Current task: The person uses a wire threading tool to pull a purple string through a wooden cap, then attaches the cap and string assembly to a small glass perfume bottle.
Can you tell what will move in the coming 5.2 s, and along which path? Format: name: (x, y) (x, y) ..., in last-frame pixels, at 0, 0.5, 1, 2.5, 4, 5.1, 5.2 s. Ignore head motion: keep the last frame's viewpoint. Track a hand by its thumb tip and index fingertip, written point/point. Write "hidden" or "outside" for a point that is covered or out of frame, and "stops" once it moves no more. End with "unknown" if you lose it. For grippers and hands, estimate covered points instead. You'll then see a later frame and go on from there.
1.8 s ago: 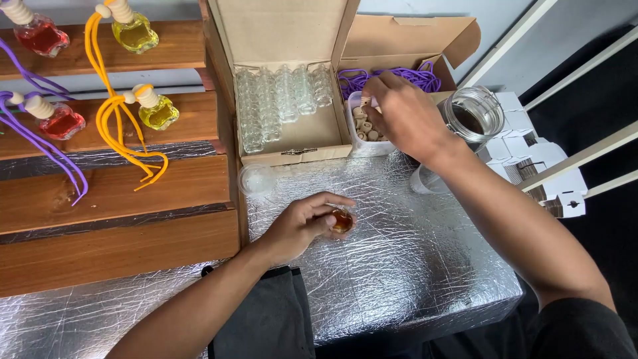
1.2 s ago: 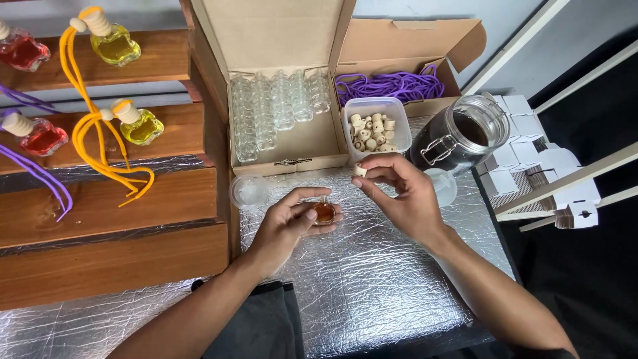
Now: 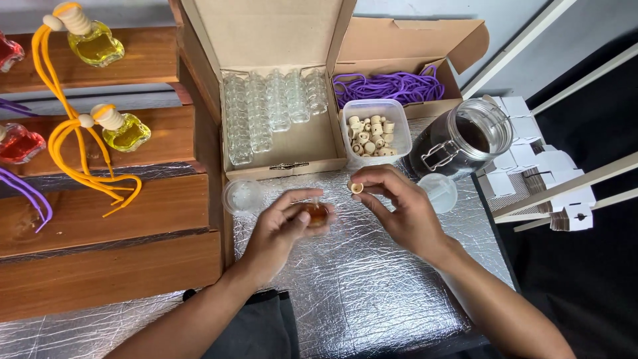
small glass bottle of amber perfume: (315, 214) (333, 241) (317, 214) (331, 238) (313, 223) (333, 251) (328, 237)
ribbed wooden cap: (356, 186) (350, 187) (354, 190) (347, 194) (342, 198) stops
left hand: (310, 215)/(324, 192) (329, 236)/(346, 221) (311, 213)/(321, 192) (326, 234)/(342, 216) (312, 226)/(318, 203) (328, 246)/(343, 229) (325, 234)/(340, 214)
right hand: (361, 198)/(354, 180) (355, 192)/(346, 170) (349, 196)/(353, 183) (350, 193)/(349, 183) (399, 59)/(388, 75) (388, 196)/(377, 184) (389, 213)/(377, 205)

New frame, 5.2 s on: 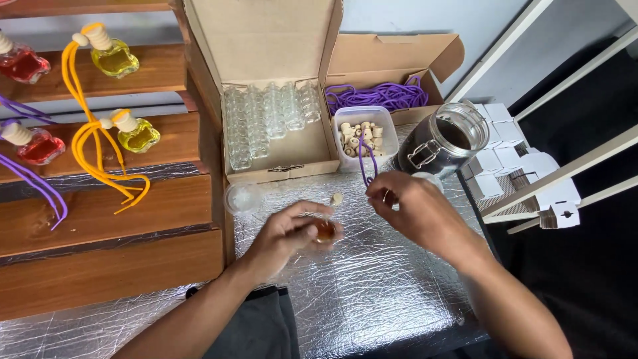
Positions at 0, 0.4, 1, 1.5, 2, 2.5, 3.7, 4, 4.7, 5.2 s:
small glass bottle of amber perfume: (323, 231) (317, 225) (327, 241) (302, 205) (325, 230) (307, 207) (329, 237) (331, 242) (328, 230) (312, 202)
ribbed wooden cap: (336, 199) (336, 199) (336, 199) (341, 198) (351, 199) (356, 202) (352, 206) (351, 203) (351, 197) (344, 203)
purple string: (369, 172) (361, 250) (358, 268) (359, 262) stops
left hand: (320, 227)/(334, 210) (315, 217)/(328, 201) (325, 230)/(339, 219) (296, 203)/(303, 183) (322, 223)/(336, 210) (303, 204)/(309, 183) (326, 231)/(340, 216) (326, 234)/(342, 222) (322, 230)/(331, 212) (304, 212)/(313, 193)
right hand: (378, 207)/(368, 200) (376, 281)/(366, 281) (352, 222)/(352, 221) (346, 207)/(340, 189) (359, 204)/(349, 185) (364, 205)/(352, 189) (353, 213)/(349, 185) (352, 210)/(348, 186) (351, 207)/(346, 185) (345, 215)/(341, 194)

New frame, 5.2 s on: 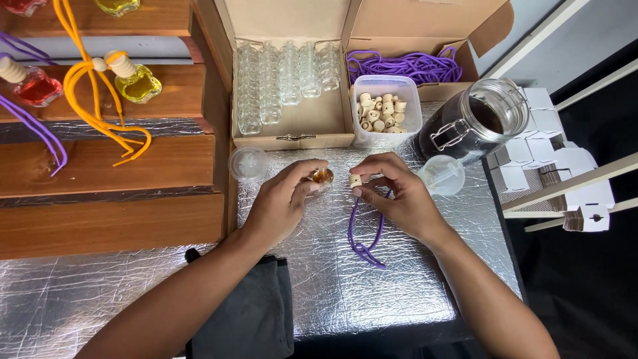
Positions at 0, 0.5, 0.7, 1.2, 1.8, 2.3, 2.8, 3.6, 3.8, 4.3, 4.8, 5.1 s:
small glass bottle of amber perfume: (321, 177) (317, 171) (316, 170) (313, 166) stops
ribbed wooden cap: (355, 181) (353, 185) (352, 186) (349, 187) (335, 197) (322, 182) (322, 185) (323, 193) (324, 188) (328, 191) (331, 195) (332, 196)
purple string: (364, 244) (364, 244) (364, 244) (364, 244) (364, 244) (371, 245) (371, 233) (368, 230) (366, 230) (372, 218) stops
left hand: (311, 185)/(322, 167) (304, 179)/(323, 165) (301, 179)/(321, 161) (313, 191)/(331, 180) (327, 205)/(337, 187) (321, 188)/(327, 171) (319, 187)/(330, 176) (331, 204)/(324, 184) (327, 199)/(327, 182) (321, 193)/(334, 183) (324, 198)/(335, 186) (327, 201)/(336, 190)
right hand: (355, 194)/(352, 170) (354, 195)/(351, 175) (353, 196)/(348, 175) (351, 198)/(349, 176) (347, 203)/(345, 196) (346, 221)/(341, 212) (361, 188)/(354, 182) (345, 200)/(339, 194) (347, 197)/(340, 192) (345, 208)/(349, 187) (346, 207)/(349, 188) (344, 202)/(342, 189)

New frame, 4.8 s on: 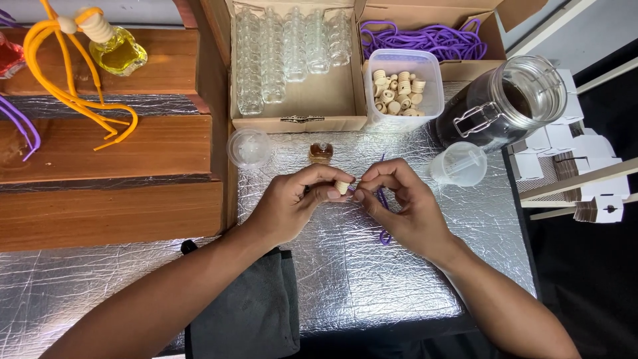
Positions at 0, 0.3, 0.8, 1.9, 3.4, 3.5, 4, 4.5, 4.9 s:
left hand: (334, 190)/(347, 177) (337, 193)/(348, 180) (343, 198)/(348, 178) (336, 198)/(347, 181) (340, 201)/(346, 186) (341, 200)/(347, 185) (338, 198)/(341, 181) (335, 191)/(341, 185) (337, 199)/(336, 192)
right hand: (358, 200)/(363, 179) (357, 195)/(355, 180) (353, 194)/(353, 178) (353, 198)/(353, 182) (350, 202)/(342, 179) (351, 199)/(344, 182) stops

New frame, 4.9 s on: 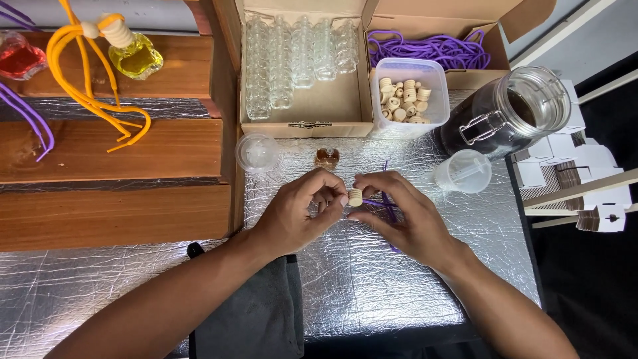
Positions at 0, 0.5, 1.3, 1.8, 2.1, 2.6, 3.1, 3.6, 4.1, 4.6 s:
ribbed wooden cap: (355, 197) (366, 194) (363, 195) (368, 193) (371, 190) (378, 184) (385, 178) (388, 177) (372, 193) (378, 187)
left hand: (344, 204)/(343, 196) (326, 188)/(331, 189) (342, 196)/(351, 185) (347, 202)/(359, 187) (348, 203)/(361, 185) (349, 217)/(365, 181) (349, 238)/(372, 178) (348, 258)/(376, 179) (352, 207)/(363, 190) (349, 217)/(366, 183)
right hand: (357, 214)/(355, 184) (361, 207)/(360, 186) (364, 203)/(360, 182) (365, 199)/(365, 182) (370, 196)/(369, 182) (375, 189)/(375, 176) (384, 185)/(384, 168) (385, 184)/(387, 168) (369, 199)/(369, 183) (377, 193)/(377, 178)

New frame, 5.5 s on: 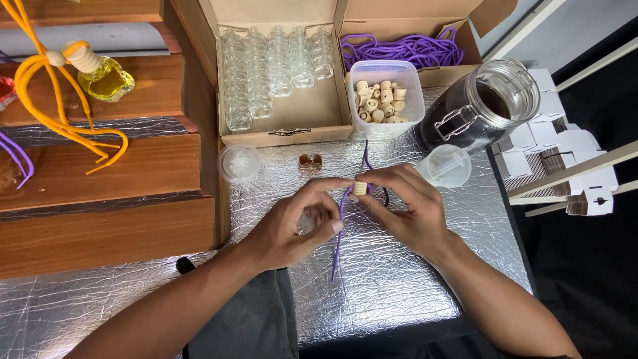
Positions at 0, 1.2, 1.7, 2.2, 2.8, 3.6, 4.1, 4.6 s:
ribbed wooden cap: (360, 187) (310, 177) (334, 200) (333, 203) (362, 166) (350, 168) (349, 178) (338, 193)
purple string: (354, 194) (300, 223) (305, 233) (306, 237) (343, 212) (346, 223) (343, 225) (333, 230)
left hand: (335, 225)/(343, 182) (314, 187)/(314, 175) (334, 214)/(336, 197) (337, 219)/(325, 189) (343, 230)/(354, 241) (352, 268)/(350, 281) (322, 206)/(325, 208) (323, 198)/(330, 190)
right hand: (358, 193)/(356, 177) (341, 212)/(335, 195) (345, 205)/(337, 181) (341, 203)/(332, 192) (370, 160)/(361, 152) (358, 167)/(352, 153) (351, 189)/(352, 166) (342, 199)/(336, 179)

